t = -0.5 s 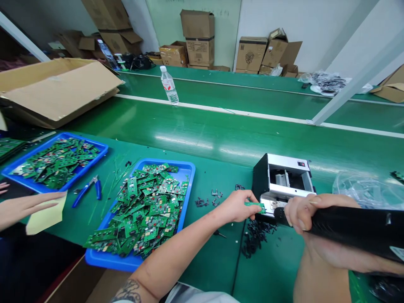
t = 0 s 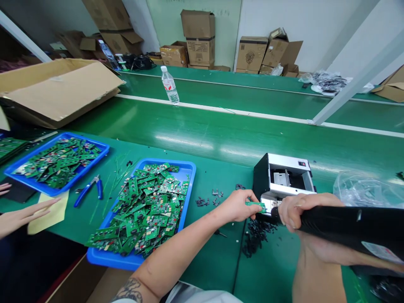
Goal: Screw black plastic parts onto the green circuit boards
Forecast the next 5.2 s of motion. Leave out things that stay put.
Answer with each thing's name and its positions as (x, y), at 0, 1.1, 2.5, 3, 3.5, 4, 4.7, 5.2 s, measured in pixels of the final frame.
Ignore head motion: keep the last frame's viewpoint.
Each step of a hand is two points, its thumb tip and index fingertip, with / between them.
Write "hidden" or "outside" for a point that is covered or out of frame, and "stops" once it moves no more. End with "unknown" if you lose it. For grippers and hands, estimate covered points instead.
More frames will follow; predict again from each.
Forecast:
black electric screwdriver: (347, 229) (320, 216) (310, 219) stops
small green circuit board: (256, 206) (233, 161) (263, 151) stops
small green circuit board: hidden hidden hidden (217, 197) (231, 215) (235, 219) (238, 222) (235, 217)
small black plastic part: hidden hidden hidden hidden (252, 226) (245, 233) (241, 232) (244, 219)
left hand: (263, 209)/(259, 208) (234, 167)/(232, 161) (173, 168)/(174, 167) (221, 184)/(223, 180) (239, 220)/(240, 218) (241, 215)/(245, 210) (236, 228)/(241, 221) (237, 217)/(237, 218)
right hand: (371, 250)/(303, 205) (318, 202)/(319, 204) (214, 196)/(213, 191) (224, 201)/(219, 197) (257, 226)/(252, 224) (251, 229)/(245, 231) (245, 232)/(242, 234) (244, 231)/(240, 229)

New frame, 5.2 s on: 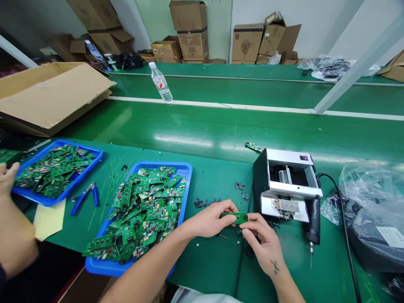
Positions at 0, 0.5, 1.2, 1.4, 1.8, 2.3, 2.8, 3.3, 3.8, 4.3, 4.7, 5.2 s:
black electric screwdriver: (314, 216) (314, 216) (314, 216) (314, 216) (314, 216) (314, 216) (387, 234) outside (401, 249) (370, 213) (347, 199) (339, 203)
small green circuit board: (235, 218) (233, 226) (234, 228) (235, 225) (235, 223) (245, 203) (253, 204) (254, 205) (256, 206) stops
small black plastic part: (245, 219) (242, 230) (243, 233) (243, 231) (246, 227) (254, 204) (260, 204) (262, 205) stops
left hand: (237, 218)/(237, 219) (230, 228)/(237, 227) (232, 229)/(241, 229) (232, 227)/(242, 228) (236, 223)/(243, 222) (249, 204)/(249, 201) (255, 206)/(254, 203) (259, 208)/(256, 204) (259, 209)/(259, 204) stops
right hand: (245, 232)/(241, 230) (247, 230)/(242, 229) (248, 233)/(241, 236) (248, 230)/(243, 234) (250, 222)/(245, 223) (315, 205)/(320, 202) (369, 226)/(358, 208) outside/(357, 203) outside/(330, 218) outside/(314, 186) outside/(297, 182) outside/(289, 188)

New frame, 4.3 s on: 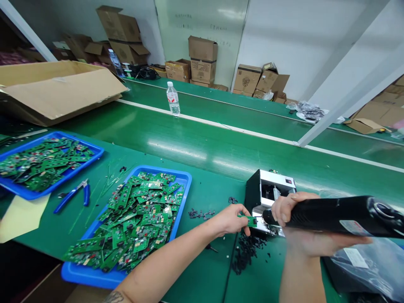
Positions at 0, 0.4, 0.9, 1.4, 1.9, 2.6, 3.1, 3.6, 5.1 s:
black electric screwdriver: (325, 215) (315, 209) (310, 212) (305, 209) (321, 219) (346, 244) (342, 239) (324, 228) (296, 241)
small green circuit board: (248, 221) (248, 221) (248, 221) (248, 220) (248, 220) (247, 220) (248, 220) (248, 221) (235, 208)
left hand: (250, 224)/(251, 220) (249, 224)/(251, 220) (249, 224)/(251, 220) (249, 223)/(250, 219) (250, 222)/(250, 219) (250, 223)/(249, 220) (249, 223)/(250, 219) (249, 222)/(249, 220) (243, 207)/(239, 208)
right hand: (387, 245)/(295, 200) (362, 235)/(284, 197) (351, 240)/(278, 201) (347, 237)/(276, 202) (378, 255)/(291, 204) (399, 293)/(301, 227) outside/(304, 222) (379, 265)/(290, 212) (293, 232)/(299, 232)

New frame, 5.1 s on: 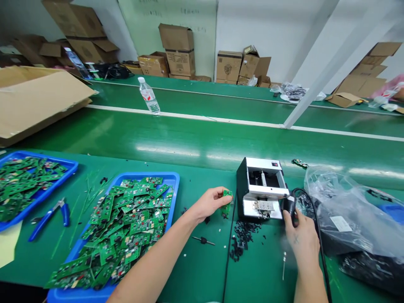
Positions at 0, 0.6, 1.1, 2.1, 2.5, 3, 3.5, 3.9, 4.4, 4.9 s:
black electric screwdriver: (288, 221) (288, 221) (288, 221) (288, 221) (288, 221) (304, 224) (353, 227) (328, 209) (324, 214) (307, 195)
small green circuit board: (227, 200) (229, 210) (241, 229) (244, 232) (241, 235) (239, 215) (238, 211) stops
small black plastic part: hidden hidden (254, 234) (253, 238) (249, 239) (245, 215) (245, 211) stops
left hand: (233, 198)/(231, 200) (236, 207)/(233, 207) (244, 231)/(248, 228) (245, 232)/(252, 231) (243, 236)/(249, 231) (242, 215)/(238, 212) (243, 211)/(238, 208) (243, 209)/(239, 208) stops
right hand: (286, 212)/(292, 211) (252, 243)/(245, 238) (257, 237)/(253, 234) (257, 236)/(251, 235) (283, 230)/(281, 224) (295, 216)/(293, 210) outside/(346, 203) (383, 233)/(295, 195) (397, 240)/(297, 193) (363, 216)/(277, 182)

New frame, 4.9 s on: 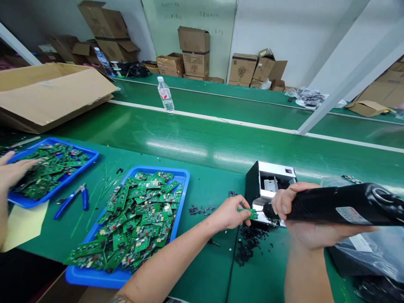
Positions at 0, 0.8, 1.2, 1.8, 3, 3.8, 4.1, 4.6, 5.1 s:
black electric screwdriver: (331, 205) (319, 206) (354, 226) (350, 231) (327, 225) (312, 229) (297, 226) (300, 230) (299, 232)
small green circuit board: (248, 214) (249, 214) (250, 214) (250, 214) (249, 214) (223, 167) (248, 165) stops
left hand: (252, 213)/(249, 211) (252, 213)/(249, 211) (251, 212)/(248, 212) (251, 213)/(249, 212) (251, 212)/(249, 211) (228, 172)/(225, 159) (201, 171)/(203, 161) (169, 188)/(171, 185) (206, 183)/(201, 184)
right hand: (396, 235)/(294, 189) (372, 234)/(283, 194) outside/(311, 207) outside/(306, 215) (361, 248)/(281, 209) (320, 215)/(309, 215) (297, 212)/(298, 216) (308, 219)/(312, 211) (217, 219)/(218, 220)

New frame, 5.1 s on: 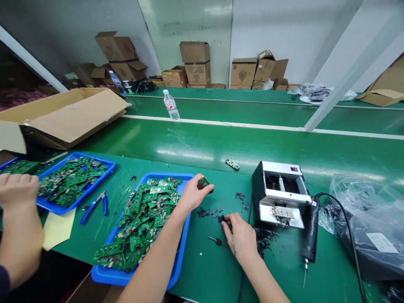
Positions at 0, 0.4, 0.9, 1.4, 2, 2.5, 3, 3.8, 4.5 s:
black electric screwdriver: (311, 231) (311, 231) (311, 231) (311, 231) (311, 231) (311, 231) (311, 231) (311, 231) (360, 239)
small green circuit board: (204, 183) (219, 196) (225, 204) (224, 212) (226, 215) (229, 213) (229, 214) (243, 215) (255, 215)
small black plastic part: (222, 219) (219, 220) (224, 223) (230, 216) (232, 219) (235, 216) (236, 217) (249, 217) (261, 216)
left hand: (212, 185)/(207, 186) (224, 194)/(219, 195) (228, 203)/(222, 201) (229, 212)/(224, 210) (230, 215)/(231, 214) (232, 212)/(232, 213) (232, 216)/(233, 214) (248, 213)/(244, 214) (260, 213)/(256, 216)
right hand: (225, 221)/(226, 221) (222, 222)/(223, 217) (226, 224)/(230, 226) (236, 218)/(236, 221) (238, 221)/(237, 223) (242, 216)/(239, 214) (242, 218)/(240, 217) unknown

